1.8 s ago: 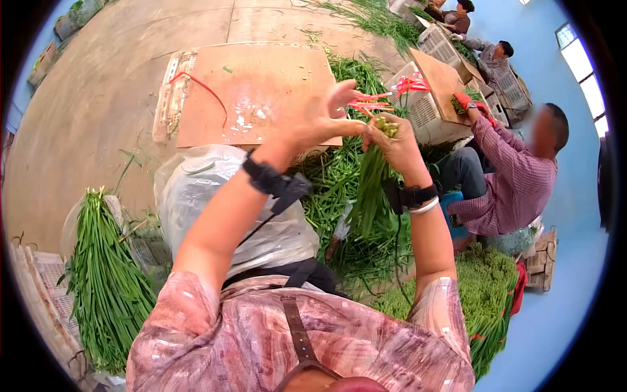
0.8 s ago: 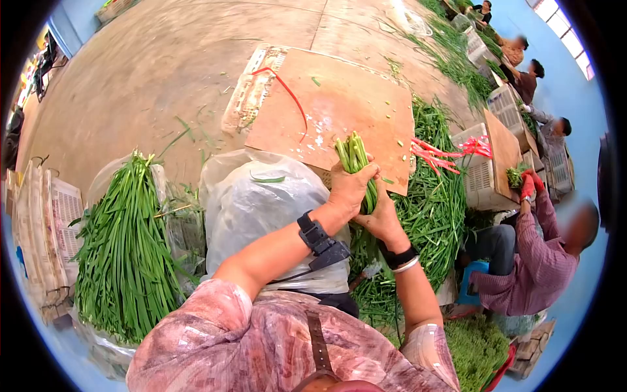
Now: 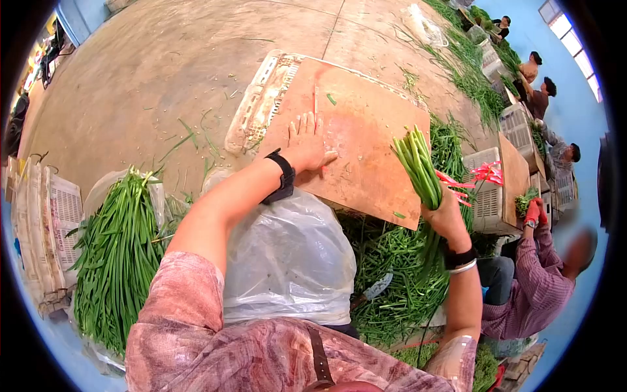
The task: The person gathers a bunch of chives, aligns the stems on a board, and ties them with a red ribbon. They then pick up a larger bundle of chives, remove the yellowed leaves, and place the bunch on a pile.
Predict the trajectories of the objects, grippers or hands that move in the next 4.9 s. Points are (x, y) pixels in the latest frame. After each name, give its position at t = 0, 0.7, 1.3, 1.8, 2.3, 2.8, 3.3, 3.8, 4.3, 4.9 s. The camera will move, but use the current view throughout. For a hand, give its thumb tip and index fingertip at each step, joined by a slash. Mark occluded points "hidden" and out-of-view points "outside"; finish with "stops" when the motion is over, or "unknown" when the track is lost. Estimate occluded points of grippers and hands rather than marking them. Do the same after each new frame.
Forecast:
small trimmed chive bunch: (430, 194) (402, 137) (377, 146) (376, 146) (377, 138) (384, 140) (372, 140) (376, 143) stops
red ribbon: (317, 129) (336, 131) (354, 131) (351, 136) (345, 139) stops
left hand: (333, 155)/(317, 117) (328, 146)/(322, 140) (343, 152)/(339, 155) (344, 155)/(336, 157) (349, 140)/(353, 113) (343, 137)/(347, 105) (146, 209)/(116, 191) (143, 210)/(129, 192) (124, 206)/(118, 197) (146, 224)/(128, 203)
right hand: (425, 203)/(427, 181) (404, 144)/(406, 133) (367, 133)/(368, 125) (368, 136)/(368, 129) (364, 138)/(365, 124) (354, 151)/(361, 117) (342, 148)/(359, 103) (322, 158)/(321, 125) (180, 183)/(183, 169) (122, 180)/(137, 190)

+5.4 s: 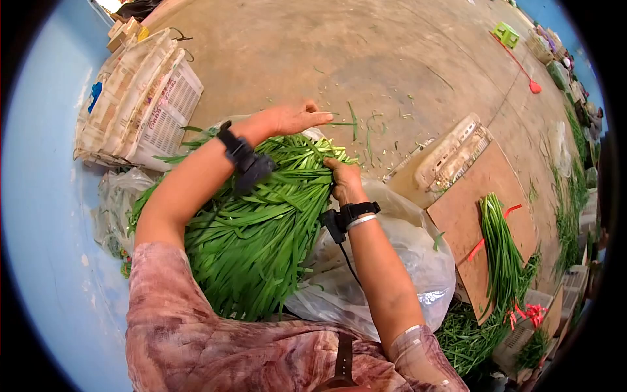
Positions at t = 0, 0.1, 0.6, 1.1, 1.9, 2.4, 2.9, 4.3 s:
large leafy chive bunch: (302, 206) (300, 208) (312, 213) (308, 217) (309, 219) (314, 217) (313, 216) (310, 226)
left hand: (329, 128)/(311, 131) (330, 141)/(310, 143) (344, 201)/(319, 173) (323, 153)/(310, 151) (341, 210)/(330, 171) (319, 170)/(325, 164) (324, 176)/(325, 172) (316, 179)/(327, 173)
right hand: (325, 158)/(326, 159) (325, 157)/(326, 155) (352, 160)/(340, 158) (334, 163)/(331, 164) (333, 164)/(331, 166) (335, 168)/(333, 165) (334, 165)/(334, 165) (334, 174)/(342, 168)

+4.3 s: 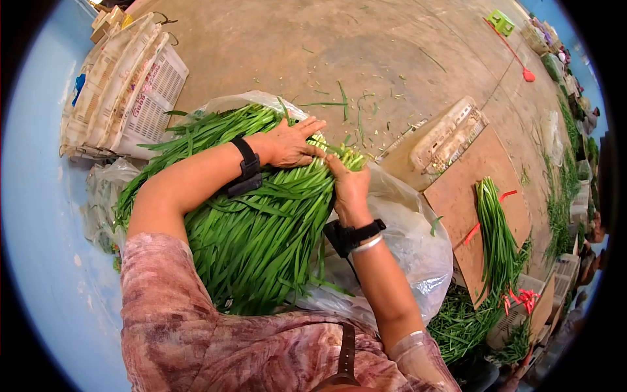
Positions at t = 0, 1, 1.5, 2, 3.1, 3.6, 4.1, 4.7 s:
large leafy chive bunch: (304, 211) (275, 276) (421, 358) (511, 389) (472, 359) (453, 348) stops
left hand: (309, 161)/(320, 154) (308, 221)/(326, 197) (307, 222)/(328, 199) (322, 220)/(344, 200) (465, 361)/(477, 368) (437, 382)/(444, 367) (433, 373)/(440, 365) (423, 361)/(425, 354)
right hand: (329, 155)/(337, 150) (282, 273)/(290, 248) (515, 355)/(528, 318) unknown

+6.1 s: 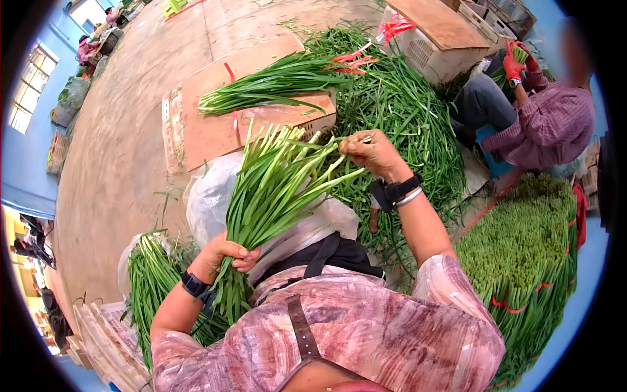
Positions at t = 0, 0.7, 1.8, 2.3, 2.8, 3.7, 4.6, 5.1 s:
large leafy chive bunch: (261, 206) (262, 208) (261, 199) (251, 202) (245, 206) (238, 216) (239, 219) (248, 221)
left hand: (244, 252)/(260, 241) (252, 259)/(264, 245) (254, 254)/(267, 235) (245, 250)/(259, 234) (230, 246)/(236, 253) (222, 255)/(230, 263) (227, 258)/(248, 255) (245, 269)/(253, 252)
right hand: (349, 142)/(349, 145) (351, 133)/(353, 136) (319, 173)/(328, 162) (316, 240)/(318, 235) (326, 155)/(321, 149) (297, 165)/(300, 167) (291, 180)/(290, 172) (323, 131)/(322, 129)

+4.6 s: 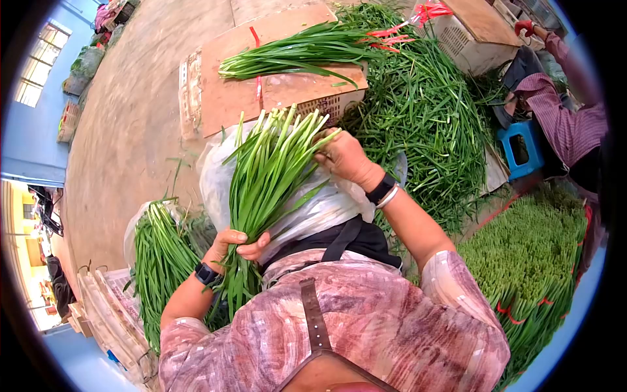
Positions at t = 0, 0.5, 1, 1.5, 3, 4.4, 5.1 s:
large leafy chive bunch: (259, 194) (268, 197) (272, 192) (272, 190) (270, 194) (282, 183) (265, 177)
left hand: (243, 236)/(265, 233) (260, 249)/(271, 230) (258, 242)/(264, 217) (259, 240)/(262, 221) (263, 243)/(270, 220) (253, 227)/(256, 192) (227, 206)/(245, 175)
right hand: (317, 155)/(317, 146) (357, 105)/(355, 104) (336, 142)/(331, 138) (337, 145)/(336, 138) (326, 134)/(323, 136) (347, 114)/(341, 119) (361, 195)/(361, 196)

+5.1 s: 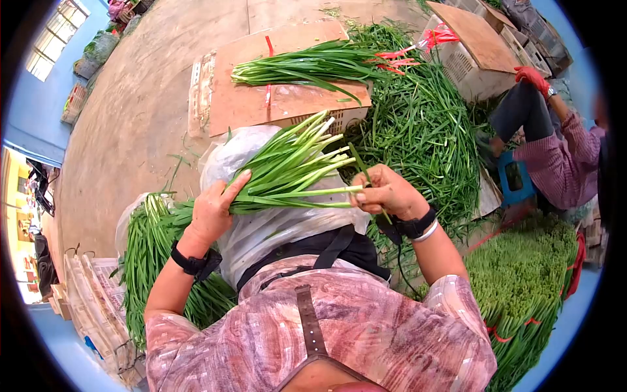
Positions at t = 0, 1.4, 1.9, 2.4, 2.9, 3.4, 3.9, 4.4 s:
large leafy chive bunch: (266, 178) (254, 175) stops
left hand: (227, 202)/(249, 174) (221, 190)/(239, 166) stops
right hand: (357, 200)/(357, 203) (323, 176)/(311, 161) (321, 185)/(320, 179) (304, 172)/(302, 160) (320, 158)/(323, 153) (373, 151)/(367, 139) (311, 165)/(309, 160) (395, 167)/(395, 161)

